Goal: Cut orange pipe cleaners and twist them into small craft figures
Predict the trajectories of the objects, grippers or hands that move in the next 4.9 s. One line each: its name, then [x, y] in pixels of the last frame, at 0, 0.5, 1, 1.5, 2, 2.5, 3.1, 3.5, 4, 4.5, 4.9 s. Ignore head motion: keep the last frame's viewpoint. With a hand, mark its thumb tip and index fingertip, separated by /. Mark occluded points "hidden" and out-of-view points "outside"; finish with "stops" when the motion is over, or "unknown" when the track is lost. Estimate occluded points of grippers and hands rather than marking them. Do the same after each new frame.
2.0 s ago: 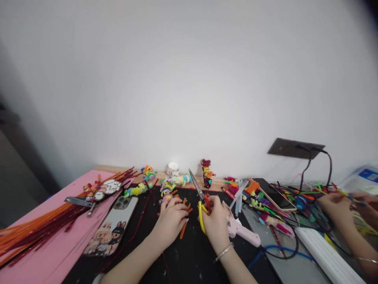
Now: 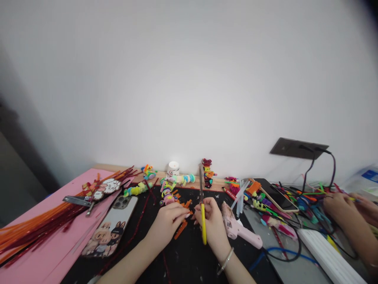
left hand: [187, 212]/[193, 215] [187, 218]/[193, 223] [177, 202]/[180, 201] [171, 200]/[177, 198] [160, 190]/[159, 188] [156, 199]/[152, 207] [154, 199]/[153, 204] [158, 191]/[159, 200] [166, 193]/[159, 211] [145, 180]/[145, 186] unknown
right hand: [195, 210]/[202, 206] [198, 217]/[200, 209] [201, 212]/[202, 203] [203, 215]/[201, 202] [205, 215]/[201, 202] [206, 215]/[202, 204] [206, 216]/[201, 205] [207, 216]/[201, 205] [206, 215]/[199, 206] [205, 212]/[199, 207] [204, 212]/[199, 207]

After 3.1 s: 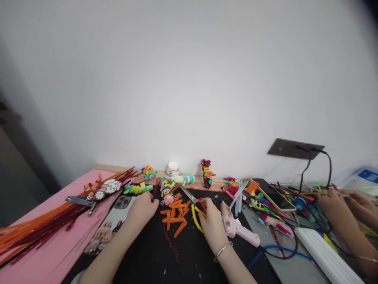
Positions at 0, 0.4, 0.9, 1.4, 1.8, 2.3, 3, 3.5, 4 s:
keychain with cartoon charms: [99, 193] [99, 193] [99, 193] [99, 193] [103, 192] [107, 189] [142, 166] [142, 169] [142, 169]
bundle of long orange pipe cleaners: [47, 219] [47, 219] [47, 219] [47, 219] [47, 219] [47, 219] [47, 219] [71, 206] [82, 199]
bundle of dark red pipe cleaners: [61, 222] [61, 222] [61, 222] [61, 222] [61, 222] [61, 222] [61, 222] [61, 222] [79, 213]
left hand: [154, 199]/[153, 203] [159, 191]/[159, 200] [166, 193]/[159, 210] [145, 180]/[146, 186] unknown

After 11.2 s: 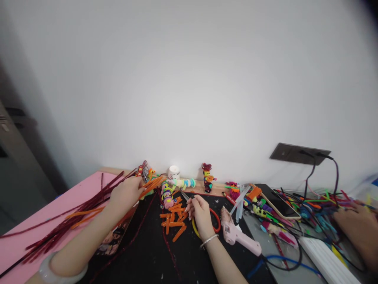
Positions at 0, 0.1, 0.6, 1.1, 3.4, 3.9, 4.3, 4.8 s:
bundle of long orange pipe cleaners: [130, 207] [129, 211] [121, 216] [121, 216] hidden hidden [104, 205] [104, 205]
single long orange pipe cleaner: hidden hidden [142, 163] [186, 196] [206, 214] [207, 213] [192, 215] [192, 215]
left hand: [144, 187]/[140, 191] [144, 186]/[140, 189] [143, 164]/[140, 173] [171, 185]/[169, 188] unknown
right hand: [191, 196]/[189, 203] [191, 196]/[189, 204] [191, 196]/[189, 204] [180, 206]/[183, 203] [189, 198]/[192, 210] [190, 199]/[193, 211] [187, 210]/[183, 204] [196, 195]/[195, 201]

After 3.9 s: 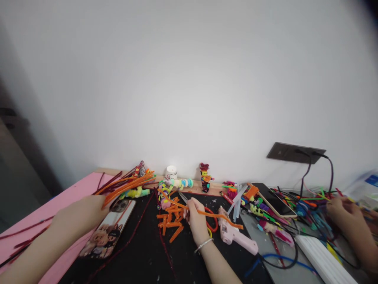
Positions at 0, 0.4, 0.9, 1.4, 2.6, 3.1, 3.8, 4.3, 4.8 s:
phone in cartoon case: [109, 229] [109, 229] [109, 229] hidden [73, 191] [80, 187] [85, 185] [81, 189] [81, 189]
single long orange pipe cleaner: [204, 213] [189, 215] [189, 215] [200, 207] [200, 207] [200, 207] [199, 207] [198, 206] [195, 203]
clear glue stick: hidden hidden [175, 208] [202, 193] stops
right hand: [187, 199]/[190, 210] [184, 210]/[180, 203] [193, 194]/[192, 201] [203, 194]/[196, 195] [198, 194]/[196, 199] [199, 195]/[196, 198] [198, 194]/[195, 199] [197, 191]/[194, 198] [187, 195]/[186, 199]

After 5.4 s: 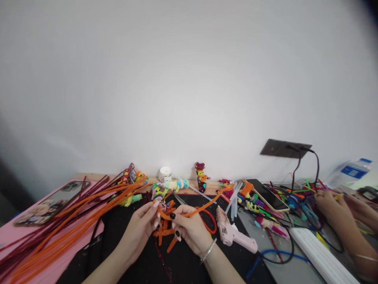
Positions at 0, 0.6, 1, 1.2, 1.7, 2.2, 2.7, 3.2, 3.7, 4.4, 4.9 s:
single long orange pipe cleaner: [192, 214] [197, 210] [198, 205] [193, 200] [185, 196] [191, 194] [190, 198] [191, 189] [192, 188] [187, 197] [193, 194]
left hand: [161, 204]/[161, 209] [160, 205]/[161, 207] [165, 207]/[163, 217] [173, 215]/[163, 229] [176, 244]/[165, 255] [177, 232]/[164, 239] [171, 227]/[165, 240] [169, 225]/[164, 240] [169, 225]/[164, 241] [174, 230]/[169, 240] [174, 230]/[175, 233]
right hand: [172, 214]/[175, 218] [173, 212]/[177, 214] [173, 208]/[172, 220] [175, 209]/[178, 223] [166, 224]/[177, 237] [174, 215]/[181, 226] [174, 211]/[180, 224] [173, 211]/[175, 224] [173, 211]/[176, 224] [171, 212]/[175, 219] [172, 210]/[176, 215]

